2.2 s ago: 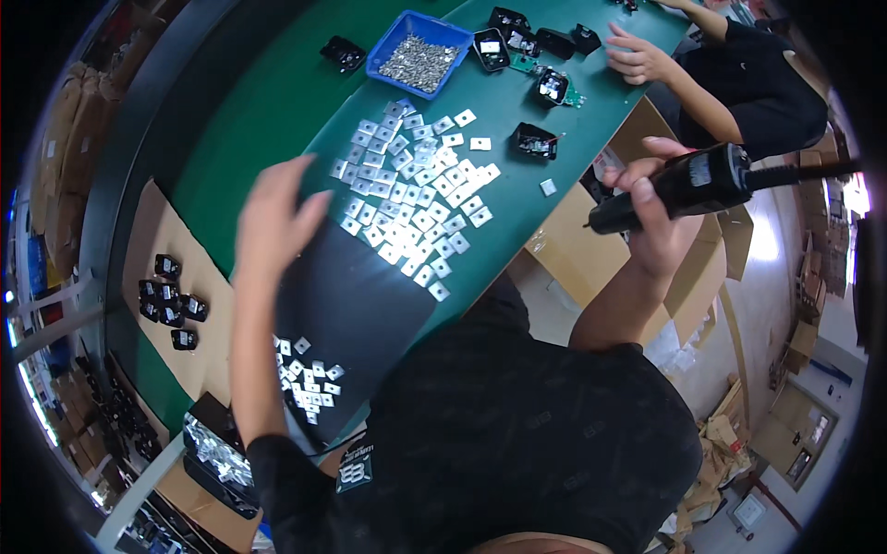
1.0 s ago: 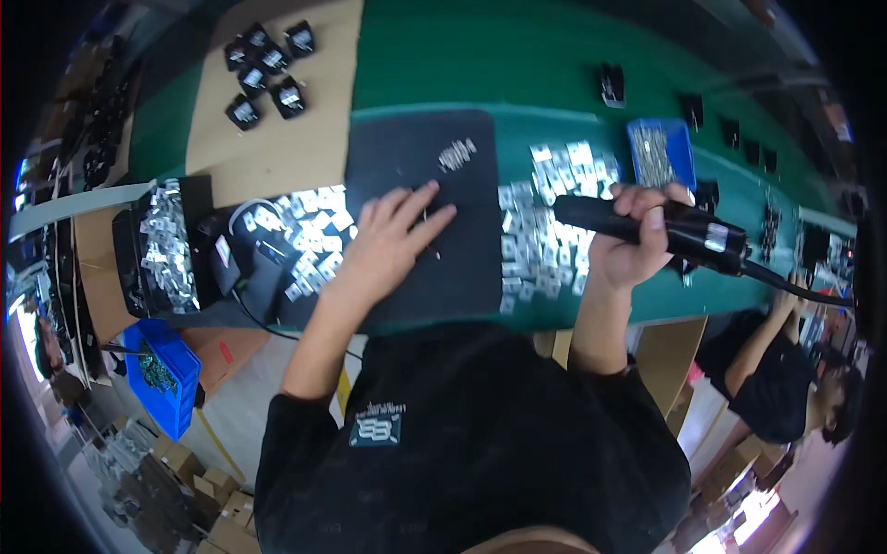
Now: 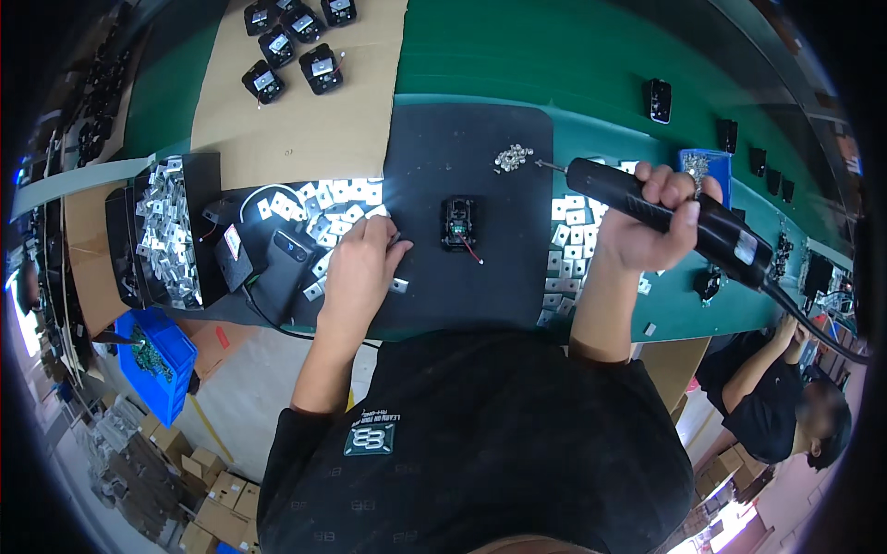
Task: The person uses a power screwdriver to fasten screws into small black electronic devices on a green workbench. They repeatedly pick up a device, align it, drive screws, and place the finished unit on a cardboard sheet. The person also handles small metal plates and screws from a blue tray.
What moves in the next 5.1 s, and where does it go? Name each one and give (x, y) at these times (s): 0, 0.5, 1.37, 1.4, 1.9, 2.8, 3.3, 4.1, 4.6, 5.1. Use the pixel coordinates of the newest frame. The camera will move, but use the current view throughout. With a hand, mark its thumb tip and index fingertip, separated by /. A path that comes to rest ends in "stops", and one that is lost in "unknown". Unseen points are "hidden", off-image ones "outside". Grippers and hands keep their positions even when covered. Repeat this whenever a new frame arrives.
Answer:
black power screwdriver: (671, 219) (641, 264) (634, 272) (631, 269) (631, 269) (643, 293) (635, 287) (607, 252) (590, 248) (606, 251)
small square metal plate: (394, 238) (448, 232) hidden hidden hidden (470, 211) (470, 211) (478, 209) (477, 207) (468, 197)
small silver screw: (539, 163) (516, 234) (500, 247) (496, 246) (495, 247) (495, 257) (489, 253) hidden hidden hidden
left hand: (403, 243)/(388, 234) (439, 241)/(432, 226) (464, 219)/(460, 192) (463, 218)/(458, 192) (462, 217)/(460, 189) (492, 264)/(489, 249) (490, 264)/(486, 247) (475, 248)/(486, 185) (474, 247)/(486, 186) (463, 228)/(474, 167)
right hand: (690, 209)/(712, 176) (642, 264)/(665, 226) (647, 282)/(665, 233) (645, 282)/(663, 233) (642, 275)/(662, 232) (675, 327)/(701, 262) (663, 323)/(688, 257) (582, 247)/(622, 206) (553, 240)/(589, 218) (600, 252)/(635, 216)

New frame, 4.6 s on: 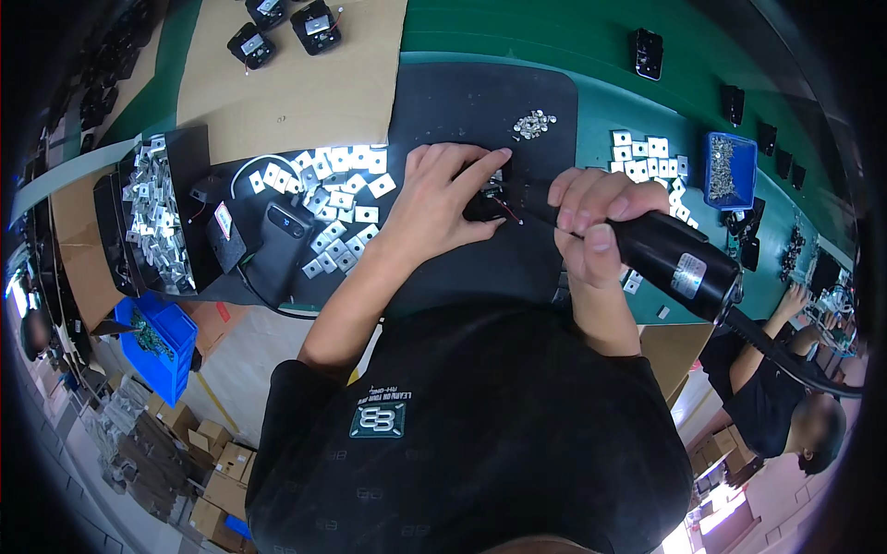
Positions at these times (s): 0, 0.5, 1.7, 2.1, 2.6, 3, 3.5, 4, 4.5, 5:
black power screwdriver: (626, 238) (643, 243) (698, 265) (723, 297) (695, 206) (654, 179) (696, 264) (713, 284) (712, 282) (706, 268)
small black device: (486, 191) (479, 179) outside outside outside outside outside outside outside hidden
small black device: (647, 53) (647, 53) (647, 53) (647, 53) (647, 53) (647, 53) (647, 53) (647, 53) (612, 41) (495, 183)
small square metal plate: (493, 177) (484, 166) outside outside outside outside outside outside outside hidden
small square metal plate: hidden hidden hidden hidden (513, 207) (481, 215) (530, 86) (592, 24) (578, 27) (485, 177)
small silver screw: hidden hidden hidden hidden hidden hidden (584, 194) (632, 240) (627, 240) (583, 221)
left hand: (488, 220)/(503, 155) (476, 200)/(491, 133) (531, 155)/(533, 132) (572, 193)/(573, 173) (515, 215)/(512, 203) (485, 221)/(477, 209) (526, 93)/(517, 81) (589, 23)/(579, 9) (578, 27)/(565, 4) (478, 176)/(474, 149)
right hand: (585, 225)/(626, 205) (637, 245)/(676, 208) (693, 253)/(722, 229) (730, 291)/(761, 273) (688, 188)/(719, 163) (637, 154)/(669, 133) (696, 262)/(724, 223) (703, 288)/(725, 246) (701, 286)/(723, 243) (722, 278)/(743, 228)

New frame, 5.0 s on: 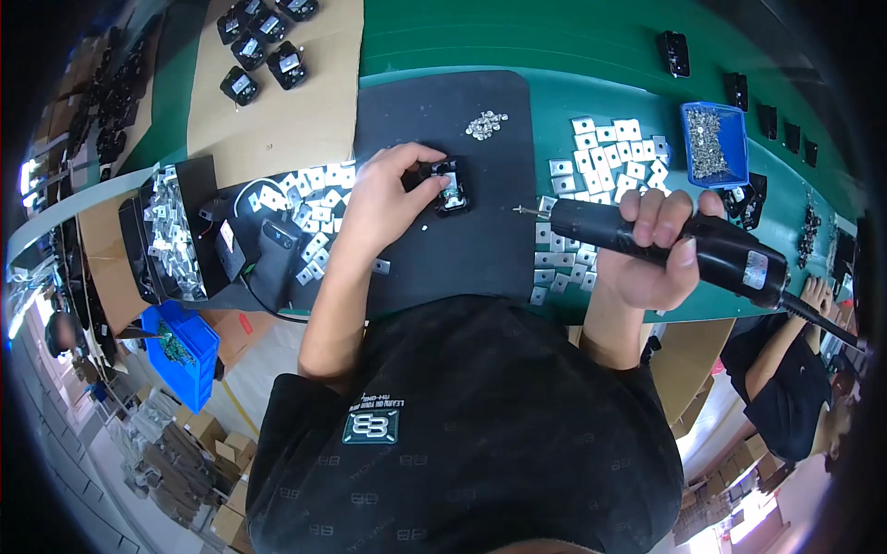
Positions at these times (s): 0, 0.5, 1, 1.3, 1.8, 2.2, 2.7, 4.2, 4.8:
black power screwdriver: (668, 244) (658, 246) (654, 259) (650, 262) (642, 251) (636, 244) (608, 231) (596, 217) (609, 215)
small black device: (446, 186) (444, 187) (438, 174) (438, 174) (438, 174) (438, 174) (443, 193) (434, 178) (331, 18)
small square metal plate: (448, 181) (432, 187) hidden hidden hidden hidden (431, 184) (425, 171) (325, 14)
small silver screw: (518, 209) (483, 212) (479, 224) (475, 223) (473, 222) (468, 221) (452, 205) hidden hidden
left hand: (441, 181)/(435, 157) (456, 201)/(458, 156) (485, 230)/(486, 215) (479, 224)/(484, 212) (480, 225)/(484, 211) (477, 226)/(484, 211) (460, 226)/(446, 152) (447, 199)/(445, 132) (347, 36)/outside
right hand: (687, 253)/(711, 193) (700, 266)/(725, 184) (700, 292)/(728, 202) (694, 304)/(722, 221) (688, 281)/(710, 187) (680, 267)/(696, 177) (617, 240)/(646, 172) (560, 199)/(610, 156) (564, 193)/(611, 168)

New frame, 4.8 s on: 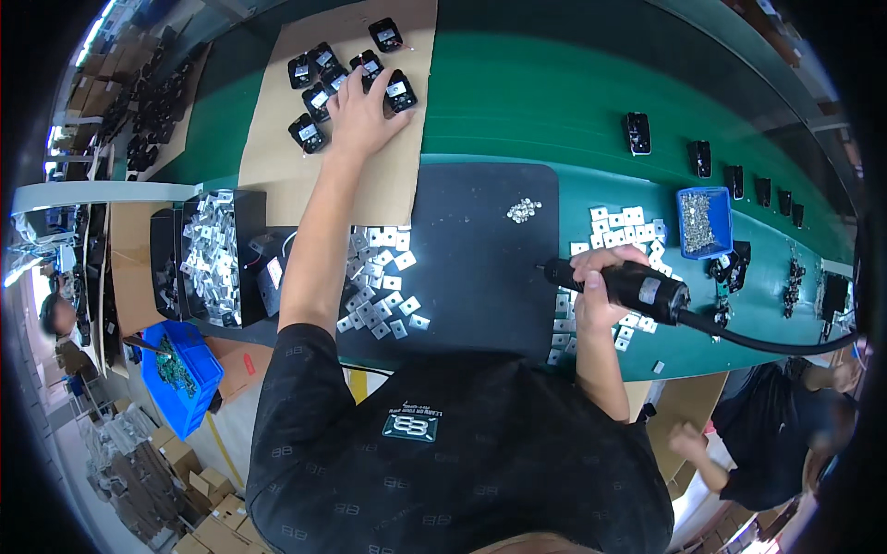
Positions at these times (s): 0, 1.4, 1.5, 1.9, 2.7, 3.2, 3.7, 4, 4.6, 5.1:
black power screwdriver: (618, 285) (613, 291) (613, 292) (613, 290) (622, 293) (622, 286) (636, 214) (667, 259) (656, 331) (674, 332)
small black device: (399, 93) (373, 45) stops
small black device: (636, 133) (636, 133) (636, 133) (636, 133) (636, 133) (636, 133) (636, 133) (636, 133) (636, 133) (604, 125)
small black device: (306, 133) (306, 133) (306, 133) (306, 133) (295, 91) (289, 94) stops
small black device: (319, 101) (296, 64) (294, 56) hidden hidden hidden hidden hidden hidden hidden
small black device: (366, 66) (354, 28) (354, 28) (354, 28) (354, 28) hidden hidden hidden hidden hidden
small black device: (335, 79) (333, 45) (333, 38) (331, 31) hidden hidden hidden hidden hidden hidden
small black device: (301, 71) (301, 41) (302, 37) hidden hidden hidden hidden hidden hidden hidden
small black device: (323, 58) (315, 41) (317, 35) hidden hidden hidden hidden hidden hidden hidden
small square metal plate: (396, 89) (373, 41) stops
small square metal plate: hidden hidden hidden hidden hidden (400, 217) (419, 231) (458, 211) (588, 111) (577, 111)
small silver screw: hidden hidden hidden hidden hidden hidden hidden (565, 222) (571, 314) (591, 314)
left hand: (406, 111)/(388, 69) (347, 75)/(315, 52) (344, 68)/(312, 46) (328, 76)/(298, 52) (310, 110)/(299, 90) (408, 223)/(383, 222) (424, 235)/(410, 230) (457, 218)/(446, 213) (584, 116)/(573, 106) (576, 112)/(565, 96)
right hand: (585, 268)/(621, 249) (585, 274)/(616, 260) (582, 272)/(615, 260) (584, 271)/(617, 256) (589, 273)/(624, 259) (592, 280)/(627, 243) (612, 189)/(642, 173) (658, 237)/(687, 217) (619, 328)/(650, 298) (639, 332)/(669, 301)

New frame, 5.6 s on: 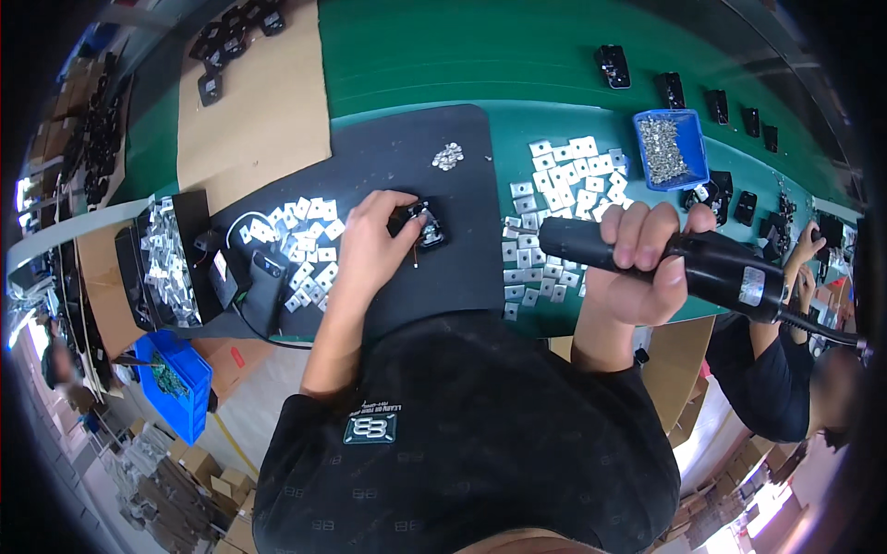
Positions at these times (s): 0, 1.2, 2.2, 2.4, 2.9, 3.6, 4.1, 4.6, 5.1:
black power screwdriver: (663, 260) (607, 255) (601, 243) (582, 298) (573, 303) (577, 292) (561, 289) (533, 239) (524, 225)
small silver screw: hidden hidden (456, 210) (434, 251) (438, 253) (432, 265) (432, 267) hidden hidden
left hand: (418, 220)/(410, 199) (441, 243)/(440, 238) (440, 254)/(431, 244) (460, 252)/(449, 232) (446, 251)/(448, 240) (442, 260)/(449, 252) (444, 271)/(448, 257) (443, 250)/(434, 186) (444, 247)/(440, 185)
right hand: (676, 271)/(696, 210) (592, 245)/(625, 193) (608, 227)/(644, 177) (594, 330)/(633, 241) (593, 343)/(629, 259) (617, 327)/(639, 235) (591, 326)/(610, 242) (498, 228)/(540, 180) (484, 216)/(519, 176)

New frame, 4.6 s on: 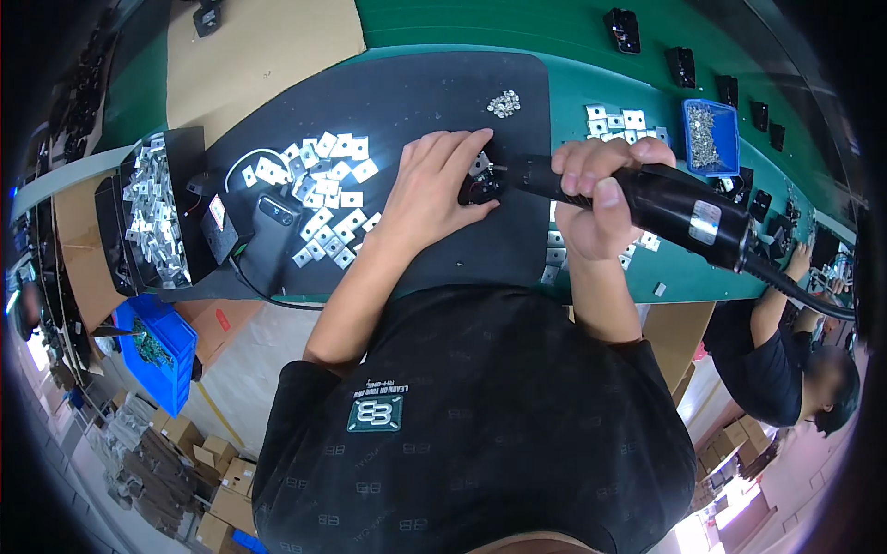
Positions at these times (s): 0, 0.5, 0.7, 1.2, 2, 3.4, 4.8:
black power screwdriver: (632, 201) (620, 185) (618, 193) (620, 184) (621, 181) (624, 215) (649, 258)
small black device: (481, 176) (482, 170) (483, 169) (480, 166) (480, 165) (286, 11) (262, 9)
small square metal plate: (480, 165) (482, 160) (483, 158) (478, 158) (479, 157) (287, 10) (264, 6)
left hand: (485, 205)/(490, 133) (487, 201)/(495, 133) (490, 199)/(498, 131) (488, 199)/(494, 130) (489, 199)/(494, 129) (307, 27)/outside (455, 108)/(443, 98)
right hand: (597, 184)/(644, 144) (577, 169)/(618, 135) (564, 173)/(607, 156) (585, 176)/(624, 136) (589, 174)/(625, 128) (582, 190)/(624, 165) (629, 272)/(640, 223)

